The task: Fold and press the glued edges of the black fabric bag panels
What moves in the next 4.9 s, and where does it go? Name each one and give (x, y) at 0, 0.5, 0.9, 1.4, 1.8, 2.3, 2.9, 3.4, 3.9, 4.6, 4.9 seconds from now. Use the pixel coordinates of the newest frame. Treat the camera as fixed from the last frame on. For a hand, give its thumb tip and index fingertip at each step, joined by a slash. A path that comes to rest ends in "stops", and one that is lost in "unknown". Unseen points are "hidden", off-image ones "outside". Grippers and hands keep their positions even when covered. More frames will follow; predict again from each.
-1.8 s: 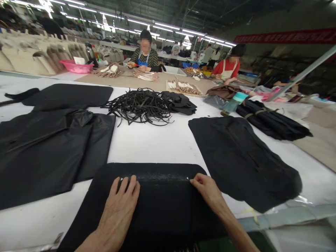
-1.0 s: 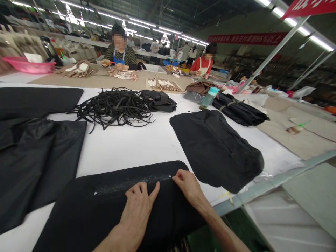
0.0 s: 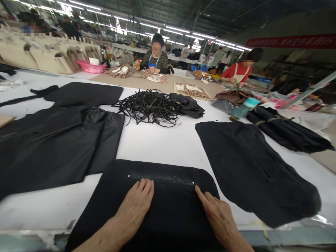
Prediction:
black fabric bag panel with slit: (155, 209) (153, 213) (149, 208) (152, 207) (159, 210) (151, 208) (147, 204) (151, 204) (158, 202) (154, 202) (157, 204)
left hand: (140, 196)/(153, 183) (122, 192)/(134, 185) (170, 201)/(176, 212) (168, 198)/(167, 211) (142, 190)/(139, 200) (128, 169)/(127, 174) (126, 170)/(125, 175) (126, 170)/(125, 175) (128, 176)/(136, 175) (129, 183)/(152, 172) (135, 180)/(157, 173)
right hand: (211, 203)/(196, 188) (199, 189)/(194, 181) (167, 174)/(165, 172) (170, 185)/(167, 186) (193, 184)/(196, 193) (192, 178)/(194, 185) (191, 179)/(195, 187) (190, 177)/(195, 185) (193, 177)/(196, 183) (195, 178)/(196, 184) (195, 177)/(195, 181)

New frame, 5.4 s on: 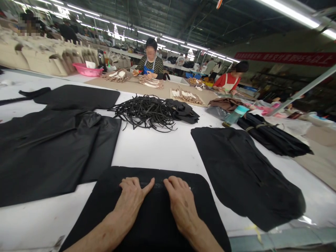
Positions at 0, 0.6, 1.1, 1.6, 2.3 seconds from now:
left hand: (133, 189)/(154, 179) (130, 191)/(146, 179) (109, 192)/(126, 182) (101, 193)/(116, 183) (148, 223)/(161, 211)
right hand: (173, 189)/(166, 183) (162, 195)/(150, 179) (195, 195)/(186, 184) (202, 190)/(196, 194) (161, 180)/(164, 180)

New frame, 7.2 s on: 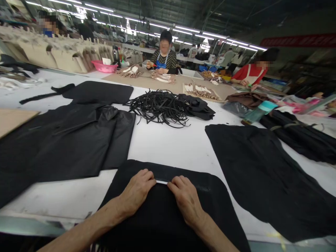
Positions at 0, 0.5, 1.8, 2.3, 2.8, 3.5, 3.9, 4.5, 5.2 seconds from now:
black fabric bag panel with slit: (165, 211) (165, 213) (164, 213) (164, 210) (161, 208) (161, 206) (161, 207) (163, 208) (164, 208)
left hand: (152, 184)/(155, 188) (154, 193)/(162, 190) (121, 189)/(139, 185) (124, 188)/(139, 180) (136, 178)/(144, 179) (141, 175)/(144, 179) (140, 174)/(144, 177) (144, 173)/(144, 178) (142, 173)/(144, 175)
right hand: (172, 188)/(167, 188) (169, 192)/(165, 189) (211, 201)/(201, 193) (215, 200)/(203, 191) (165, 184)/(165, 188) (152, 177)/(151, 178) (175, 178)/(172, 179) (185, 181)/(184, 184) (186, 177)/(185, 183)

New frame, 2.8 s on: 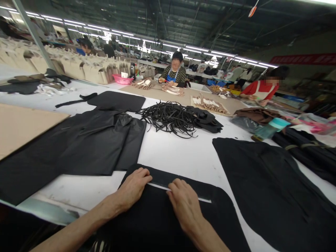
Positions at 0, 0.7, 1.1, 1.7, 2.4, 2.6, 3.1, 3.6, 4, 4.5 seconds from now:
left hand: (145, 181)/(152, 183) (149, 180)/(151, 184) (149, 178)/(152, 181) (152, 178)/(152, 182) (150, 177)/(152, 179) (153, 180)/(157, 182) (155, 194)/(167, 184) (154, 192)/(169, 185) (140, 186)/(149, 181) (172, 197)/(181, 190)
right hand: (172, 190)/(172, 194) (159, 183)/(159, 184) (181, 186)/(179, 187) (191, 191)/(191, 194) (192, 187)/(191, 193) (193, 188)/(192, 193) (194, 186)/(192, 192) (194, 188)/(192, 193) (194, 187)/(192, 193) (198, 192)/(196, 190)

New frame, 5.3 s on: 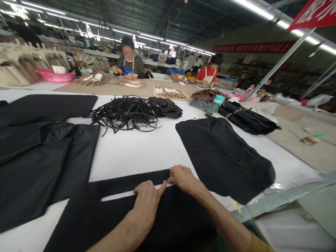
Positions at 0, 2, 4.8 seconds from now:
black fabric bag panel with slit: (131, 218) outside (180, 155)
black fabric bag panel with slit: (26, 165) (26, 165) (43, 167)
left hand: (151, 194)/(164, 182) (105, 233)/(116, 211) (44, 174)/(39, 177)
right hand: (171, 181)/(173, 180) (100, 194)/(109, 189) unknown

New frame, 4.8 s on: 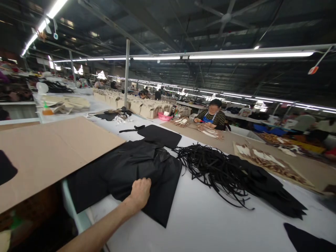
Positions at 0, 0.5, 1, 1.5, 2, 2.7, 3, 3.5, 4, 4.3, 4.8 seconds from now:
black fabric bag panel with slit: (138, 170) (148, 154) outside outside outside outside outside outside outside outside outside
left hand: (152, 185)/(148, 185) (151, 175)/(152, 177) outside (188, 235)/(188, 246) outside outside outside outside (196, 240)/(195, 236) (197, 226)/(198, 235) (173, 212)/(171, 213)

